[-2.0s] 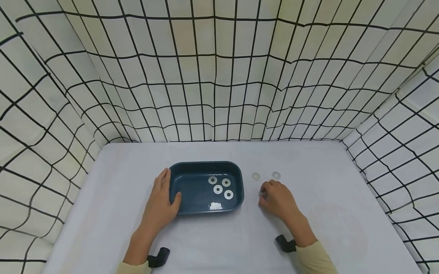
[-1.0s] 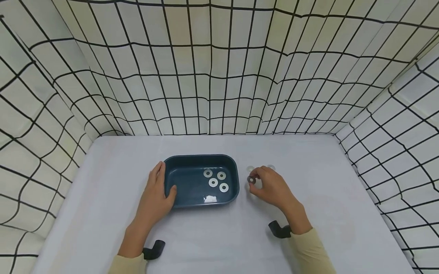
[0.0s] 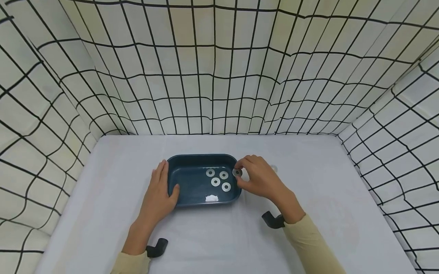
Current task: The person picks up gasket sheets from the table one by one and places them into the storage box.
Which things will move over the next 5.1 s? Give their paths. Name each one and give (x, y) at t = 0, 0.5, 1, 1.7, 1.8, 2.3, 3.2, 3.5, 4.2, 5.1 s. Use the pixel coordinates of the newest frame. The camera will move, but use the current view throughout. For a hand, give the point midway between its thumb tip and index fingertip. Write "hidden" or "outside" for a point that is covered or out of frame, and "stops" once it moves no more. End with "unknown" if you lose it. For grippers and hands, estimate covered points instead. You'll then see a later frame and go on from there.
silver ring gasket: (237, 173) (224, 176) (218, 181) (216, 191) stops
right hand: (229, 174) (217, 177) (211, 181) (230, 172) (233, 171) (245, 170) (259, 176) (260, 177) (262, 181) (261, 183)

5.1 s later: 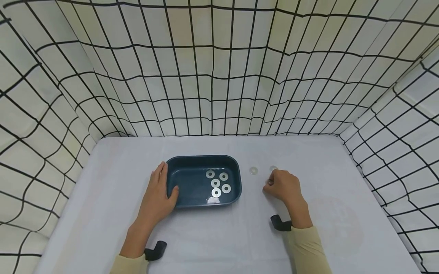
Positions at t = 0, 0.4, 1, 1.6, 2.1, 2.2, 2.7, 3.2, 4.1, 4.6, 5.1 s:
silver ring gasket: (268, 183) (268, 182) (261, 179) (248, 178) (240, 177) (238, 178) (232, 182) (229, 185) (224, 189) (225, 185) (225, 185)
right hand: (261, 185) (259, 183) (253, 180) (239, 178) (231, 179) (230, 179) (223, 182) (221, 187) (217, 191) (222, 186) (229, 178)

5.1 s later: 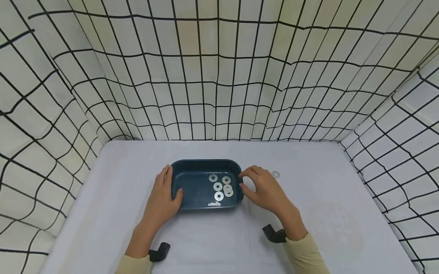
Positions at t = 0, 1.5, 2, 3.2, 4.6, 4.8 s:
right hand: (232, 181) (245, 175) (245, 177) (249, 186) (243, 180) (241, 179)

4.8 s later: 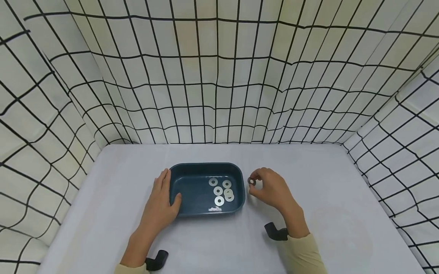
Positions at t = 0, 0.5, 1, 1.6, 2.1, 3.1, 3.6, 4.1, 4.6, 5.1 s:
silver ring gasket: (252, 182) (237, 174) (226, 180) (215, 183) (210, 183) (207, 198) stops
right hand: (243, 182) (230, 176) (218, 180) (207, 185) (204, 184) (214, 173) (233, 171) (251, 168) (260, 172) (266, 174)

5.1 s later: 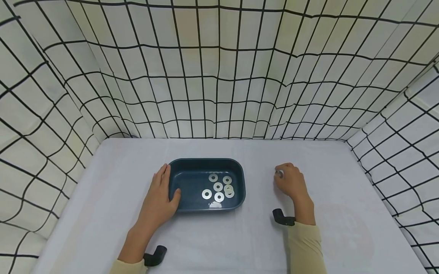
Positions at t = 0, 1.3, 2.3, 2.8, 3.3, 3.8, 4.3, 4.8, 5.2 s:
silver ring gasket: (280, 174) hidden hidden hidden hidden (269, 182) (260, 175) (242, 172) (228, 179)
right hand: (268, 171) (268, 179) (264, 182) (261, 185) (260, 185) (261, 184) (251, 176) (232, 174) (218, 180)

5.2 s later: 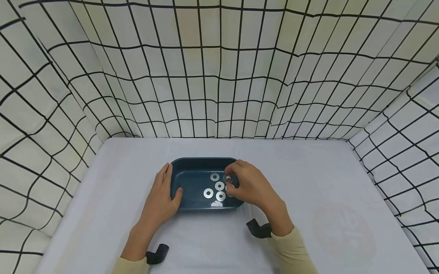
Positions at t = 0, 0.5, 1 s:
silver ring gasket: (229, 178) (217, 181) (204, 177)
right hand: (220, 179) (208, 182) (195, 177)

